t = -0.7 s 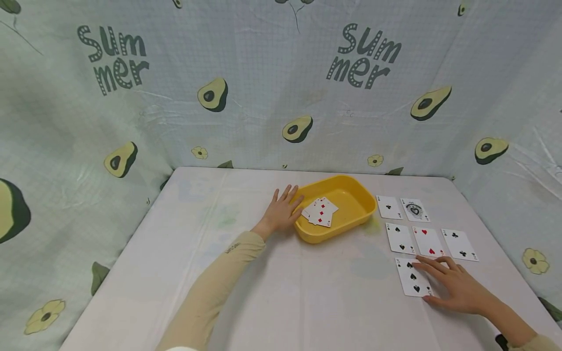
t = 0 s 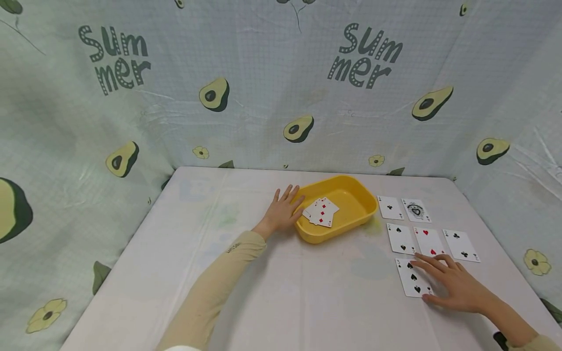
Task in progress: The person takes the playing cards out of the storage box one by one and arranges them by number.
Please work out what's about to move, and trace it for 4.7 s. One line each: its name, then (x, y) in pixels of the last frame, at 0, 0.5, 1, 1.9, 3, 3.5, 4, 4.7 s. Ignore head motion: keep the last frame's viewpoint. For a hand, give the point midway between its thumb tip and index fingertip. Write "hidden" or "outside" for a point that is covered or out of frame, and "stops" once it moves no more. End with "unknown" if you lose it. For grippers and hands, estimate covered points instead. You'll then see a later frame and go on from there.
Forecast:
right hand: (411, 279) (395, 255) (375, 228) (338, 207) (316, 213) (316, 217) (317, 215) (319, 210)

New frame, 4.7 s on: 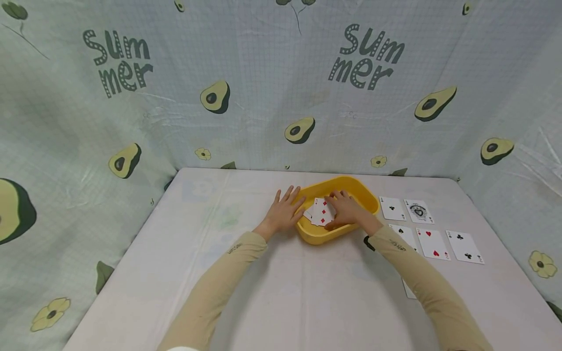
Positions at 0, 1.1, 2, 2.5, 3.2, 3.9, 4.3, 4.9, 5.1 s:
three of diamonds card: (324, 212) (334, 201) (369, 216) (395, 238) (428, 260) (450, 280) stops
right hand: (320, 212) (336, 201) (371, 216) (396, 238) (429, 262) (449, 280) stops

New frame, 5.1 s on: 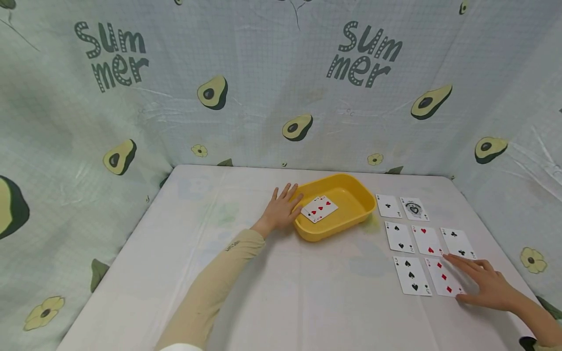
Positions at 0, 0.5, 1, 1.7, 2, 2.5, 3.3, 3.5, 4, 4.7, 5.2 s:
three of hearts card: (320, 208) (320, 208) (320, 208) (320, 208) (320, 208) (320, 207) (322, 208) (325, 208) (326, 208) (327, 207) (331, 202)
right hand: (443, 275) (417, 253) (379, 226) (346, 202) (330, 201) (319, 204) (317, 215) (318, 216) (319, 214) (322, 208) (326, 204)

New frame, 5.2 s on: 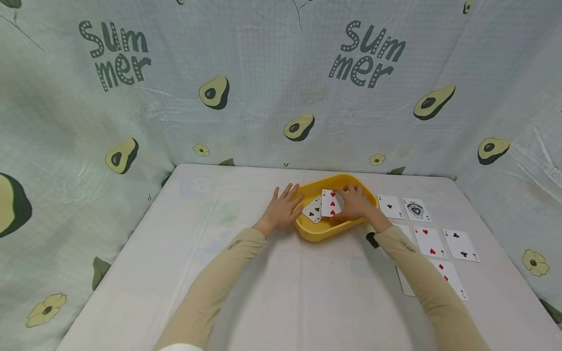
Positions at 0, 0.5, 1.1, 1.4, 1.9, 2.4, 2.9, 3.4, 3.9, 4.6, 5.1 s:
three of hearts card: (332, 203) (336, 198) (356, 201) (366, 208) (387, 219) (421, 241) (448, 262) (466, 276) (476, 281) (479, 283) (478, 286)
right hand: (327, 204) (334, 198) (354, 202) (365, 209) (386, 220) (418, 242) (444, 262) (461, 275) (470, 280) (472, 281) (471, 274)

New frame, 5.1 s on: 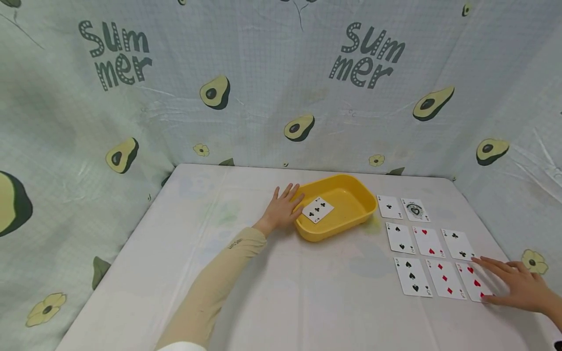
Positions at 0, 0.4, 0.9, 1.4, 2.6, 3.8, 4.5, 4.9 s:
right hand: (470, 273) (451, 245) (400, 224) (373, 214) (317, 211) (313, 218) (315, 215) (317, 210)

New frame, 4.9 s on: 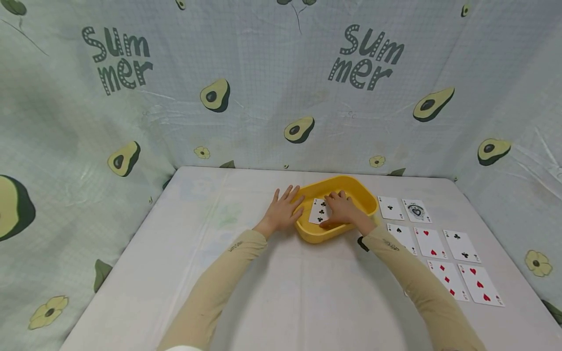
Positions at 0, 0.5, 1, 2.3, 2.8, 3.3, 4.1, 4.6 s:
three of clubs card: (321, 211) (322, 209) (326, 207) (362, 213) (374, 241) (379, 261) (381, 272) hidden
right hand: (318, 211) (318, 210) (324, 207) (363, 216) (375, 243) (379, 261) (381, 272) unknown

